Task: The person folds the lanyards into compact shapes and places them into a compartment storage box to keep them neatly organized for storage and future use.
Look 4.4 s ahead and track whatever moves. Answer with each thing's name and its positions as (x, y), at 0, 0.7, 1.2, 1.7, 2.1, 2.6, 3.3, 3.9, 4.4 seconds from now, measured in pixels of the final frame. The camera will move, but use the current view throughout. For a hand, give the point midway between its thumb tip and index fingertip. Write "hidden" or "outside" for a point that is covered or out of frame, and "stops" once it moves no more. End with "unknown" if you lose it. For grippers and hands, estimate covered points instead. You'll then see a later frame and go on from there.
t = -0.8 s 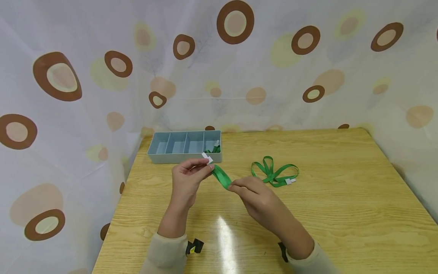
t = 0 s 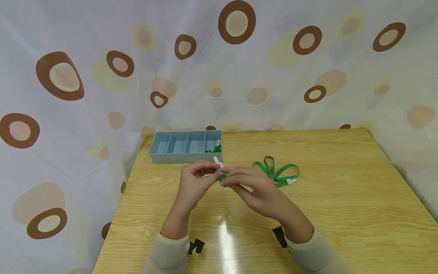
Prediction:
green lanyard with white clip: (223, 177) (227, 181) (231, 185) (232, 184) (231, 186) (228, 186) (219, 178) (206, 172) (203, 171)
left hand: (226, 169) (229, 172) (231, 174) (234, 176) (232, 178) (230, 179) (221, 171) (208, 167) (205, 166)
right hand: (230, 186) (234, 184) (234, 179) (237, 176) (237, 177) (234, 179) (232, 175) (227, 164) (225, 157)

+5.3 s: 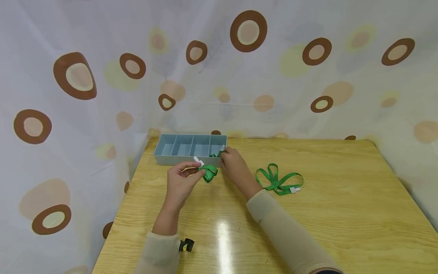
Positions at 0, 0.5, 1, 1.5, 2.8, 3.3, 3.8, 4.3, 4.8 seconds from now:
green lanyard with white clip: (208, 172) (204, 165) (199, 151) (200, 146) (201, 150) stops
left hand: (209, 168) (205, 162) (201, 150) (203, 145) (219, 158) (229, 181) (236, 217) (240, 189) (239, 180)
right hand: (226, 160) (227, 158) (227, 159) (227, 159) (226, 160) (240, 168) (278, 183) (299, 191) (300, 194)

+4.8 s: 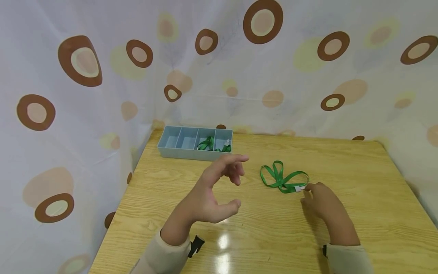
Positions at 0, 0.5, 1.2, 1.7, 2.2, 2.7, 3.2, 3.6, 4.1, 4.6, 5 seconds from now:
green lanyard with white clip: (282, 179) (282, 179) (283, 180) (280, 175) (268, 185) (267, 192) (266, 192) (261, 192) stops
left hand: (248, 178) (247, 175) (251, 176) (252, 180) (256, 186) (259, 190) (256, 181) (256, 181) (253, 183) (249, 183) (247, 180)
right hand: (305, 193) (303, 190) (300, 197) (292, 190) (271, 187) (257, 188) (256, 186) (253, 186) (253, 183) (252, 186) (249, 187)

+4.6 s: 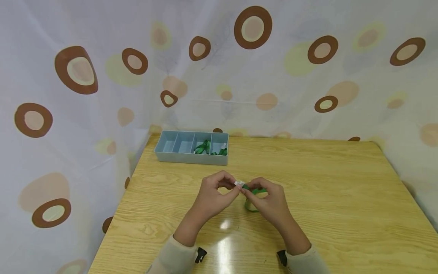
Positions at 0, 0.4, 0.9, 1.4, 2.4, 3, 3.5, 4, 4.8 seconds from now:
green lanyard with white clip: (253, 195) (251, 195) (248, 198) (246, 198) (251, 198) (252, 196) (248, 201) (250, 201) (239, 183)
left hand: (244, 185) (242, 183) (241, 180) (241, 178) (230, 168) (215, 161) (196, 154) (183, 149) (168, 149)
right hand: (247, 189) (244, 189) (245, 188) (244, 187) (255, 190) (262, 198) (271, 217) (281, 220) (300, 208)

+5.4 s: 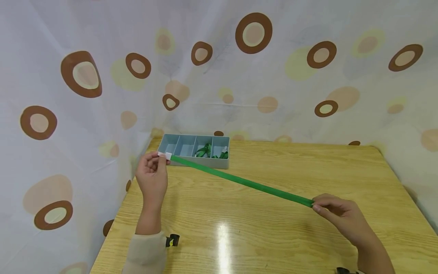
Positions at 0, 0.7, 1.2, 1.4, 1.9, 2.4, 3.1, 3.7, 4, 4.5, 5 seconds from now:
green lanyard with white clip: (240, 180) (238, 179) (243, 184) (245, 188) (244, 180) (245, 186) (245, 178) (243, 191) (239, 193) (245, 194) (246, 192)
left hand: (170, 153) (171, 156) (180, 157) (186, 158) (179, 159) (181, 158) (179, 157) (193, 158) (208, 160) (239, 171) (239, 171)
right hand: (315, 206) (318, 199) (321, 194) (320, 196) (322, 195) (318, 194) (324, 191) (305, 186) (285, 182) (243, 184) (244, 184)

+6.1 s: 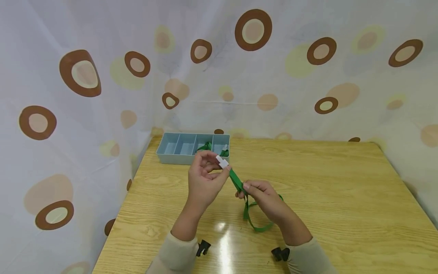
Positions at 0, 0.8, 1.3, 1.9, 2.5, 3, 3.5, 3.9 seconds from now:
green lanyard with white clip: (246, 203) (252, 189) (246, 179) (245, 179) (247, 177) (249, 174) (247, 176) (246, 180)
left hand: (229, 161) (214, 157) (200, 153) (187, 150) (182, 152) (182, 153) (180, 153) (184, 156)
right hand: (247, 191) (261, 196) (284, 193) (307, 204) (321, 198) (326, 191) (323, 191) (318, 189)

